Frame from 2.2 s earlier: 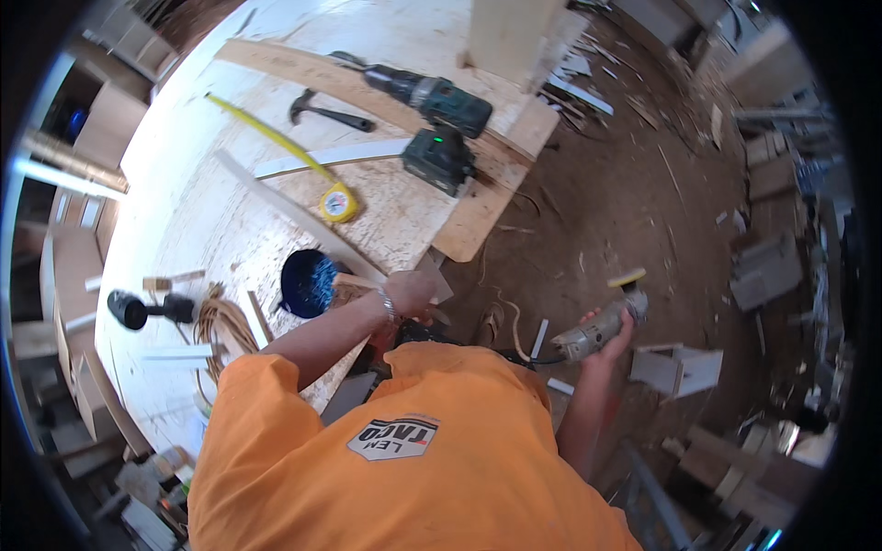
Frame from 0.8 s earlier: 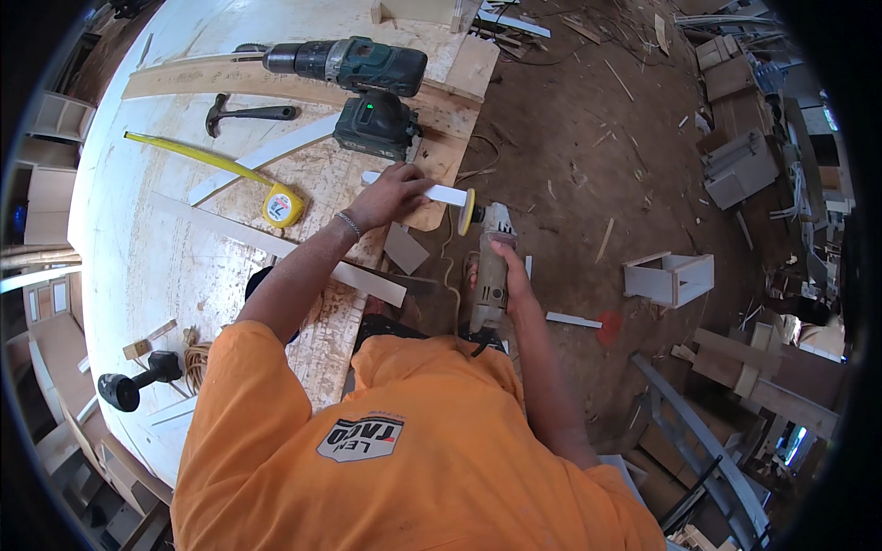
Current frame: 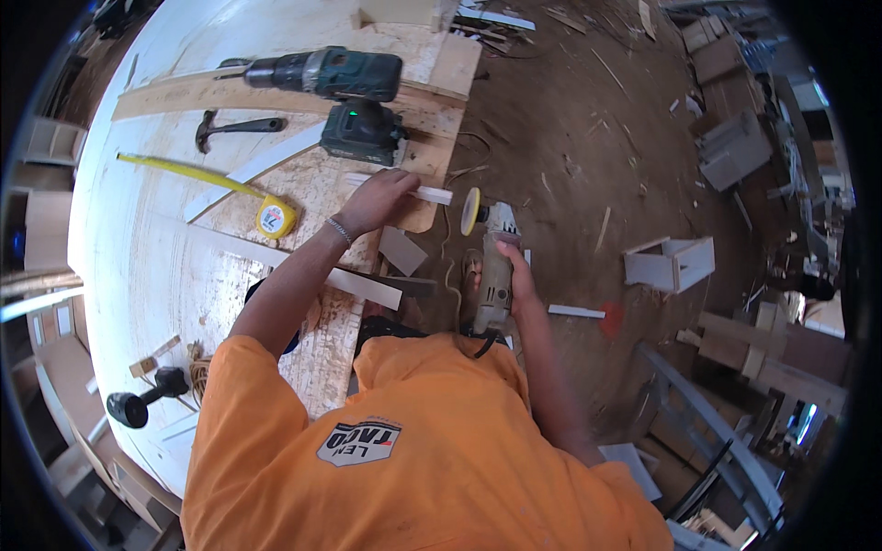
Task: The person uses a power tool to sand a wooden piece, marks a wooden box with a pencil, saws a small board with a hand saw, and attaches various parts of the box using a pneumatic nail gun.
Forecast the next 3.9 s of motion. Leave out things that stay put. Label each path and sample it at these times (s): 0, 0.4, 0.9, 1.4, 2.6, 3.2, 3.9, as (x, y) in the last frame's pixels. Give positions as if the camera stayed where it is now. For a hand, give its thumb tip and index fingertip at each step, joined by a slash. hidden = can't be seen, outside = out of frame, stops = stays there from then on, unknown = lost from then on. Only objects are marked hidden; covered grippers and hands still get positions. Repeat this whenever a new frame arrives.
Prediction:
angle grinder with yellow sanding disc: (496, 266) (484, 268) (483, 267) (481, 270) (430, 268) (288, 370) (261, 342)
left hand: (410, 203)/(415, 187) (414, 206)/(418, 193) (418, 207)/(419, 193) (416, 207)/(420, 190) (499, 316)/(456, 288) (342, 376)/(324, 384) (309, 349)/(277, 367)
right hand: (500, 246)/(484, 252) (486, 249)/(472, 253) (486, 248)/(471, 257) (484, 245)/(469, 253) (438, 272)/(410, 284) (455, 260)/(446, 252) (418, 196)/(417, 173)

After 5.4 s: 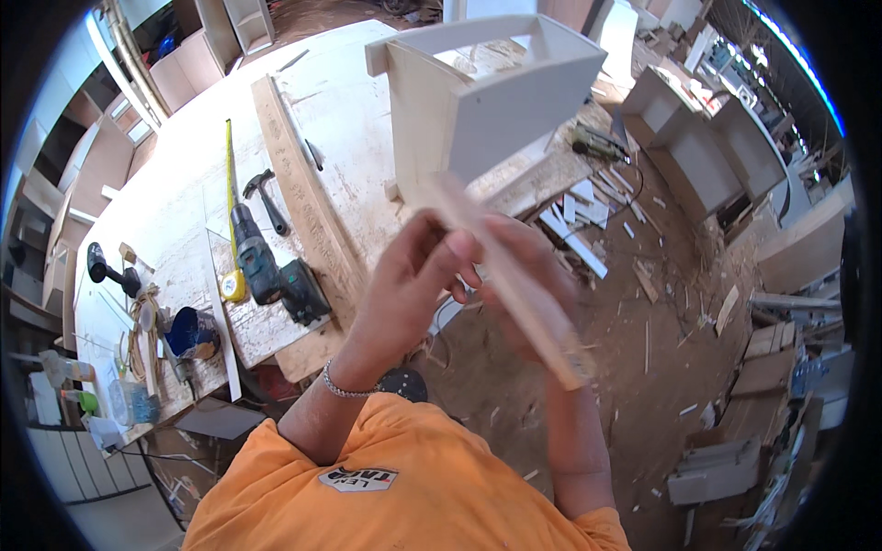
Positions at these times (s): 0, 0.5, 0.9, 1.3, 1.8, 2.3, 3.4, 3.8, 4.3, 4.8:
short wooden strip with white face: (507, 280) (450, 35) (397, 19) (404, 16) (406, 13) (407, 5) (430, 100) (422, 104) (370, 117) (347, 120)
left hand: (460, 231)/(473, 224) (395, 77)/(394, 86) (391, 72)/(372, 57) (405, 73)/(379, 71) (407, 74)/(383, 66) (408, 70)/(383, 67) (391, 58)/(405, 76) (388, 62)/(400, 78) (364, 64)/(375, 72) (359, 64)/(372, 78)
right hand: (478, 284)/(498, 220) (455, 35)/(449, 11) (391, 6)/(383, 2) (392, 29)/(395, 16) (382, 35)/(398, 25) (378, 25)/(394, 15) (480, 125)/(490, 85) (490, 130)/(486, 91) unknown

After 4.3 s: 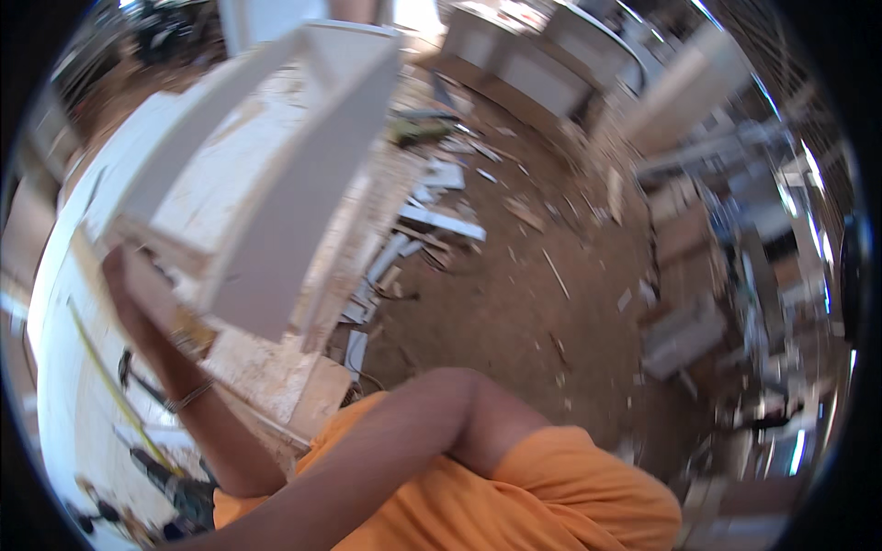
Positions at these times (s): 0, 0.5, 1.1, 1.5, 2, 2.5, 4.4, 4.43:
short wooden strip with white face: (158, 296) (141, 329) (163, 326) (164, 327) (157, 322) (155, 328) (154, 320) (154, 320)
green pencil: hidden hidden (168, 116) (200, 128) (273, 180) (266, 191) (229, 199) (229, 199)
left hand: (113, 252)/(132, 241) (106, 269)/(129, 263) (109, 277)/(128, 276) (109, 275)/(130, 283) (105, 274)/(129, 285) (104, 281)/(129, 292) (103, 260)/(124, 279) (103, 260)/(124, 279)

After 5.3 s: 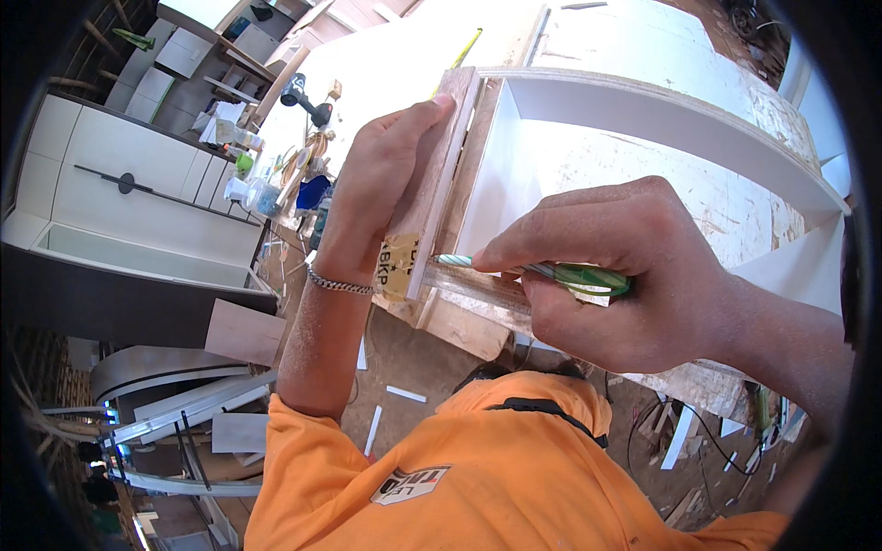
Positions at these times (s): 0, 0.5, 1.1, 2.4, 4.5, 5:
short wooden strip with white face: (430, 186) (428, 187) (426, 188) (427, 187) outside (715, 516)
right hand: (550, 294)/(502, 264) (550, 296)/(502, 266) (546, 294)/(499, 264) (550, 287)/(502, 261) outside (705, 540)/(717, 532)

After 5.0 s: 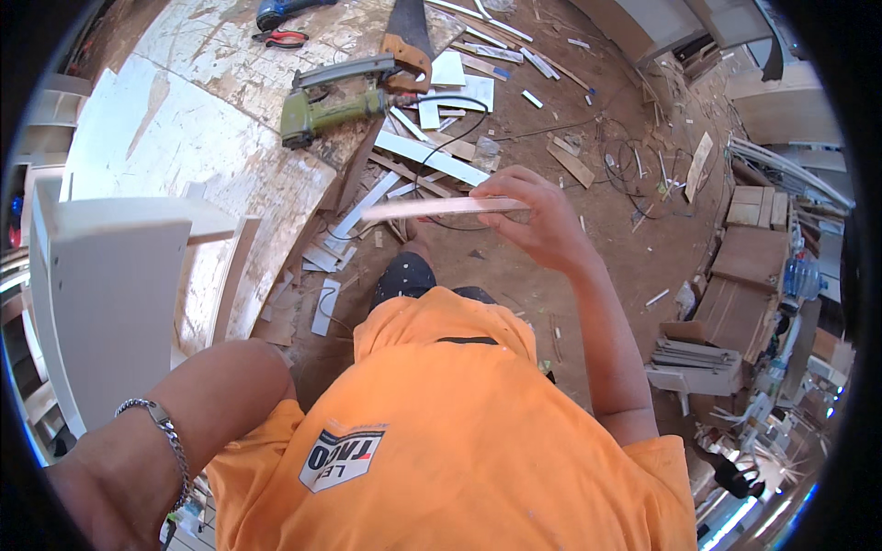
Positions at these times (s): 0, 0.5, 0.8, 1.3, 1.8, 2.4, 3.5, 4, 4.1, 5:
short wooden strip with white face: (445, 208) (469, 130) (488, 76) (577, 53) (545, 66) (354, 80) (437, 30) (438, 32) (440, 31) (443, 37)
green pneumatic nail gun: (331, 107) (331, 107) (333, 97) (397, 71) outside (256, 76) stops
hand saw with orange wooden handle: (407, 37) (407, 37) (407, 37) (407, 37) (407, 37) (407, 37) (507, 8) (503, 13) stops
right hand: (495, 219)/(487, 196) (512, 131)/(497, 109) (529, 75)/(520, 62) (605, 63)/(602, 53) (579, 73)/(577, 64) (380, 59)/(368, 50) (547, 43)/(548, 33) (548, 50)/(536, 29) stops

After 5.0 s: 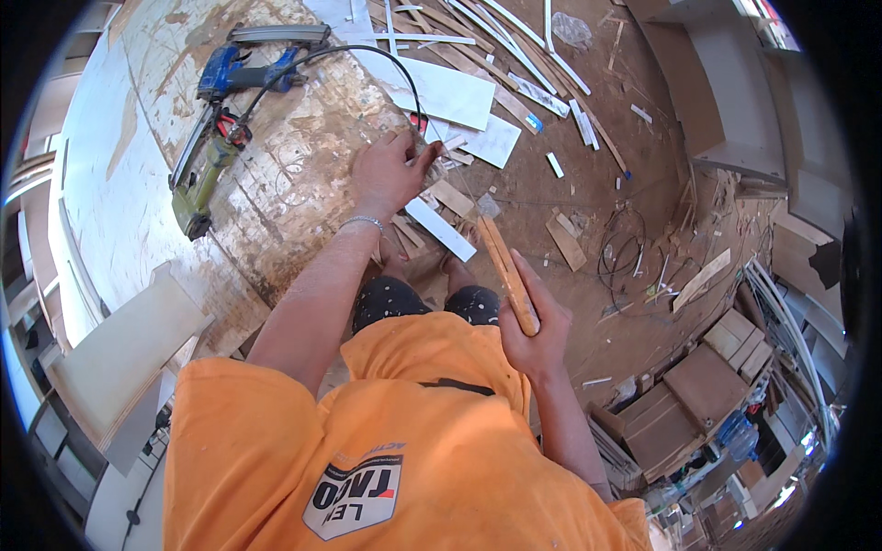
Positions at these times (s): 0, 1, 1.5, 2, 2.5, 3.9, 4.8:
hand saw with orange wooden handle: (481, 216) (487, 201) (517, 242) (498, 217) (485, 205) (534, 272) (548, 303)
left hand: (431, 149)/(408, 154) (431, 150)/(406, 158) (431, 172)/(421, 153) (423, 158)/(423, 146) (429, 146)/(419, 145) stops
right hand: (507, 304)/(517, 251) (522, 293)/(531, 241) (528, 322)/(542, 274) (521, 300)/(529, 250) (509, 288)/(517, 237) (558, 340)/(560, 296) (571, 383)/(579, 334)

